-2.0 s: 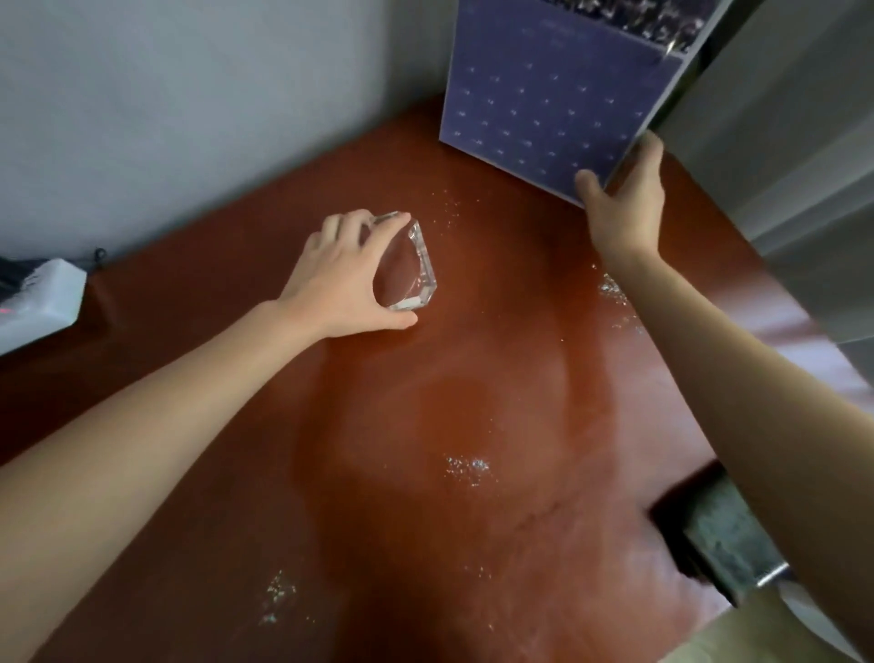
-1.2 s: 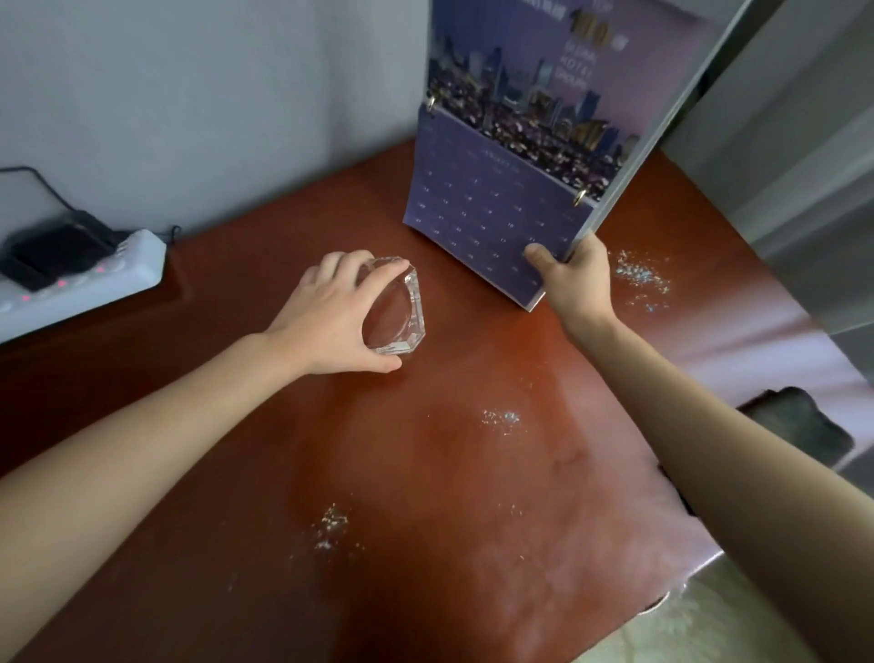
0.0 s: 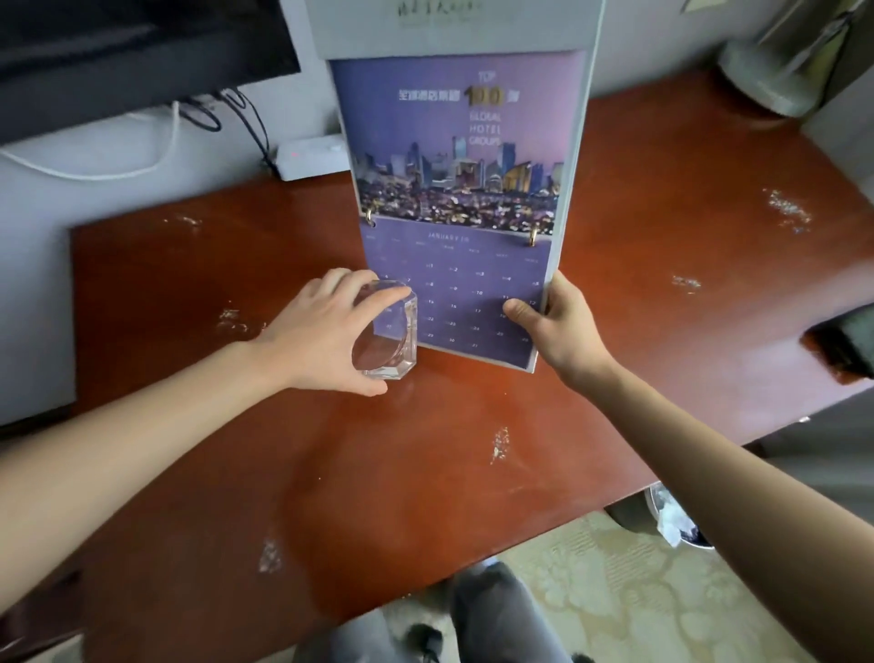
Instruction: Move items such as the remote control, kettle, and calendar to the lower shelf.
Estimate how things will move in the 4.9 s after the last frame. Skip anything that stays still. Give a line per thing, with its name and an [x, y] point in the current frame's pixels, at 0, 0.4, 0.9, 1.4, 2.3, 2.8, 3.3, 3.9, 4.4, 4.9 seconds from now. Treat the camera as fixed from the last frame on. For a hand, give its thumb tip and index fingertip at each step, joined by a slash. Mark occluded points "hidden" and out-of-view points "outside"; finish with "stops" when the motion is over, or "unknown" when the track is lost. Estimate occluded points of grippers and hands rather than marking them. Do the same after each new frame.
purple desk calendar: [462, 178] [414, 197] [351, 274] [260, 421] [187, 551] [163, 551] [76, 536] outside outside outside
clear glass ashtray: [381, 329] [189, 399] outside outside outside outside outside stops
left hand: [388, 385]/[402, 286] [211, 451]/[256, 335] [26, 618]/[125, 467] outside outside outside outside outside outside outside
right hand: [505, 305]/[509, 277] [368, 369]/[371, 340] [228, 546]/[228, 515] outside outside outside outside outside outside outside

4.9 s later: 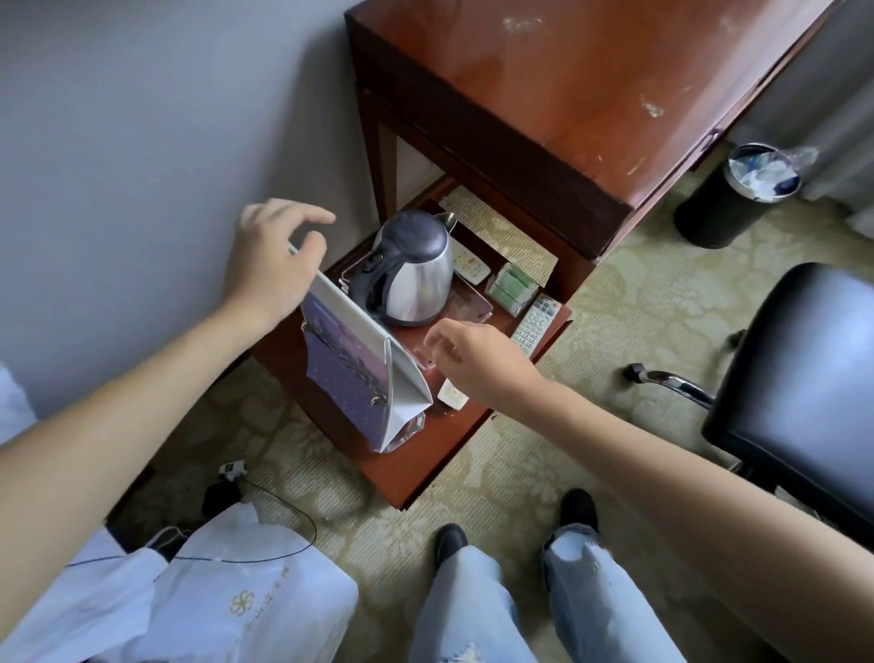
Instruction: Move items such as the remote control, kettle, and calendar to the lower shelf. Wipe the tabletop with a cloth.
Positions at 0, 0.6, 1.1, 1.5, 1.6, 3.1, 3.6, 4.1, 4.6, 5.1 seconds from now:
purple desk calendar: [355, 358] [337, 379] [337, 379] hidden hidden hidden hidden hidden hidden hidden
left hand: [309, 231]/[331, 217] [564, 134]/[572, 129] [686, 58]/[685, 37] outside outside outside outside outside outside outside
right hand: [438, 343]/[428, 343] [640, 176]/[630, 164] [752, 83]/[741, 62] [801, 13]/[786, 8] outside outside outside outside outside outside

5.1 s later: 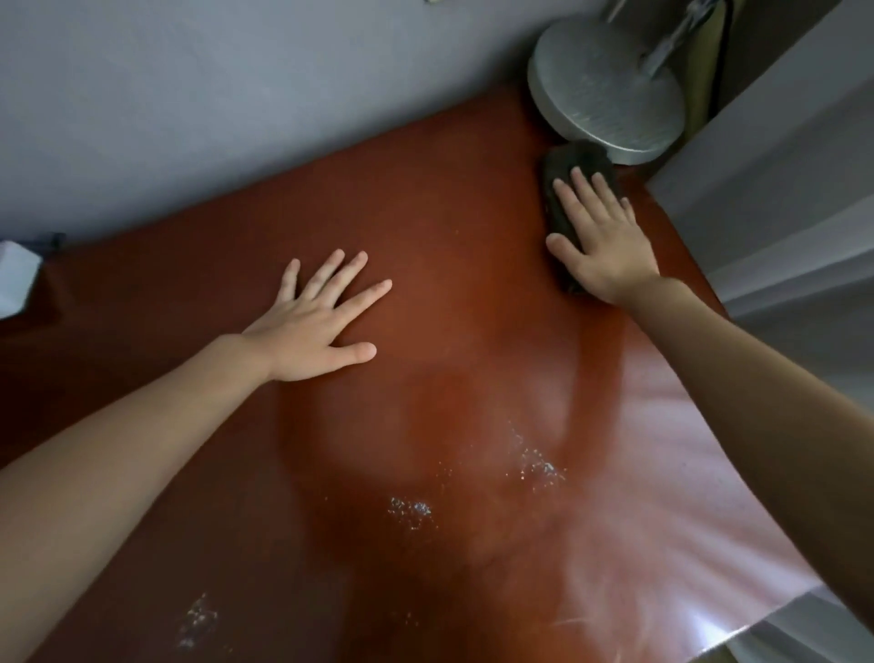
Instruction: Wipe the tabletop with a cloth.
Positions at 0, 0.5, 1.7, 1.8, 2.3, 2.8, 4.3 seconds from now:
dark folded cloth: [582, 205] [500, 140] [596, 205] [592, 206] [575, 192] [455, 154] [425, 316]
left hand: [372, 345]/[387, 278] [373, 349]/[384, 278] [376, 349]/[384, 278] [378, 351]/[386, 279] [336, 336]/[374, 283] [343, 331]/[376, 284] [312, 355]/[327, 310]
right hand: [551, 236]/[559, 182] [472, 164]/[476, 113] [555, 225]/[580, 174] [547, 235]/[564, 183] [584, 227]/[557, 177] [473, 184]/[441, 150] [457, 345]/[410, 342]

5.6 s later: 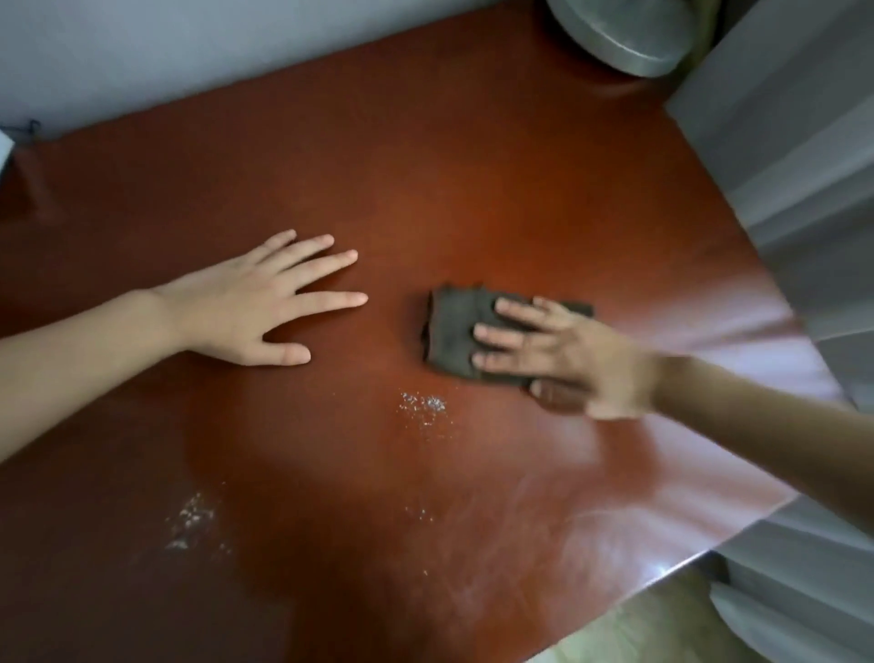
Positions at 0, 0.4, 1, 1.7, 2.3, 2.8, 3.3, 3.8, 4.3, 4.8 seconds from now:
dark folded cloth: [494, 336] [556, 239] [610, 477] [659, 439] [608, 566] [520, 438] [491, 305] [420, 550] [398, 535] [537, 238]
left hand: [318, 345]/[363, 285] [342, 381]/[392, 331] [416, 460]/[481, 417] [447, 472]/[493, 429] [438, 480]/[487, 436] [317, 503]/[372, 448] [302, 484]/[361, 434] [257, 455]/[310, 402] [232, 453]/[288, 398] [233, 448]/[291, 397]
right hand: [527, 380]/[476, 344] [582, 271]/[542, 236] [651, 508]/[602, 491] [692, 469]/[649, 441] [646, 591]/[593, 569] [508, 487]/[477, 425] [482, 312]/[458, 267] [432, 616]/[388, 568] [389, 580]/[354, 528] [508, 224]/[524, 177]

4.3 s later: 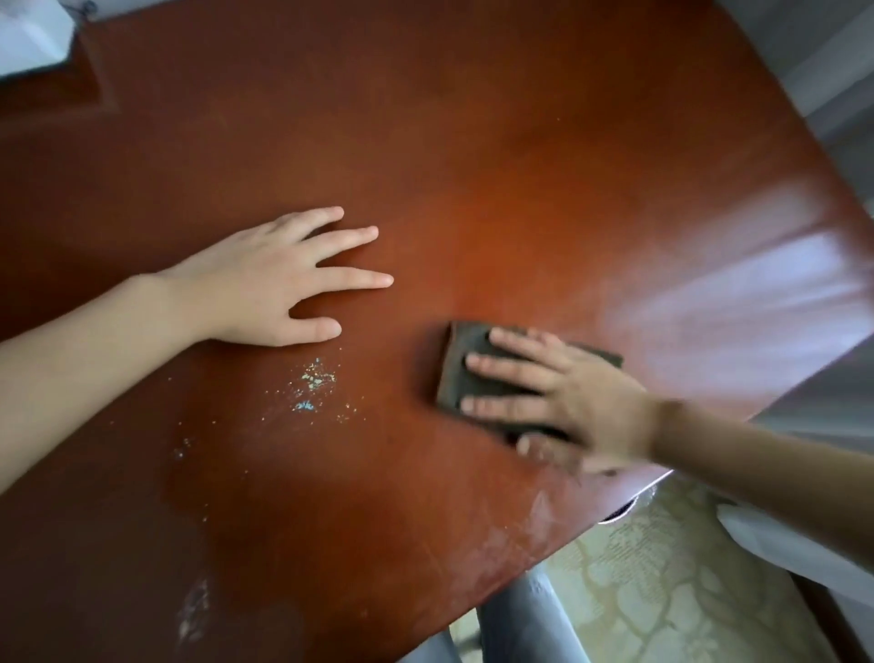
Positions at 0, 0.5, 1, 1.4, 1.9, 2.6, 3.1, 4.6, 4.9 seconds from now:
dark folded cloth: [512, 385] [608, 117] [441, 169] [336, 33] [254, 3] [210, 32] [278, 179] [353, 235] [267, 284]
left hand: [342, 320]/[392, 266] [340, 318]/[390, 269] [263, 223]/[306, 169] [245, 222]/[285, 164] [176, 209]/[204, 146] [89, 241]/[107, 166] [83, 242]/[110, 166] [140, 316]/[173, 243] [73, 278]/[107, 204]
right hand: [509, 425]/[466, 387] [583, 101]/[594, 56] [442, 189]/[397, 171] [333, 61]/[288, 28] outside [189, 40]/outside [279, 197]/[243, 177] [334, 249]/[313, 192] [246, 346]/[204, 290]

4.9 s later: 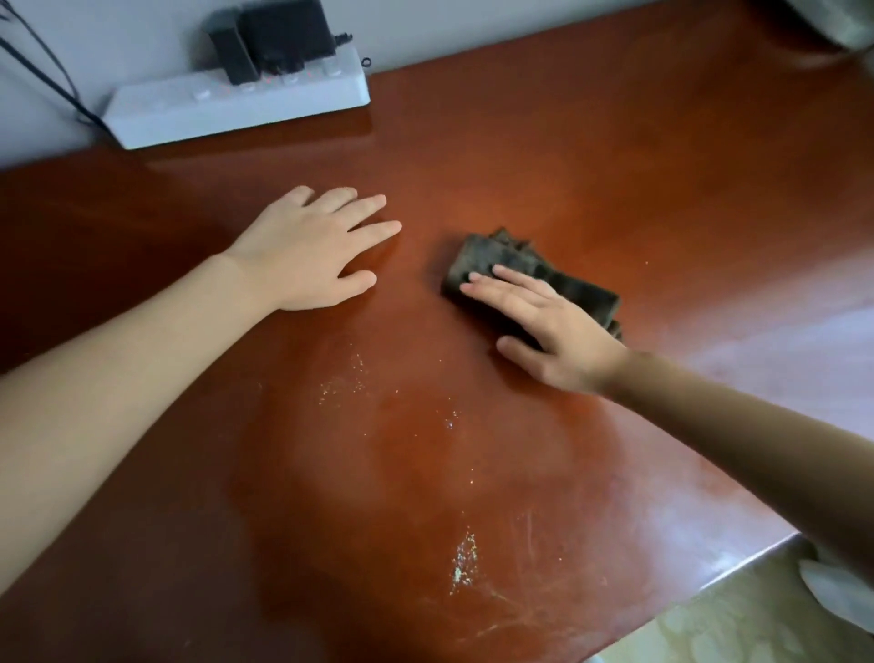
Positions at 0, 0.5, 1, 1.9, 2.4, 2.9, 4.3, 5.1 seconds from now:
dark folded cloth: [526, 287] [419, 165] [417, 161] [542, 222] [618, 341] [493, 422] [655, 322] [734, 236]
left hand: [374, 270]/[397, 214] [305, 259]/[325, 201] [299, 259]/[313, 212] [311, 280]/[337, 226] [347, 365]/[391, 320] [349, 364]/[403, 326] [648, 340]/[696, 343] [759, 259]/[789, 254]
right hand: [499, 337]/[467, 288] [407, 191]/[380, 159] [425, 190]/[385, 168] [527, 242]/[506, 200] [613, 372]/[594, 327] [490, 464]/[458, 416] [742, 436]/[736, 390] [772, 451]/[767, 406]

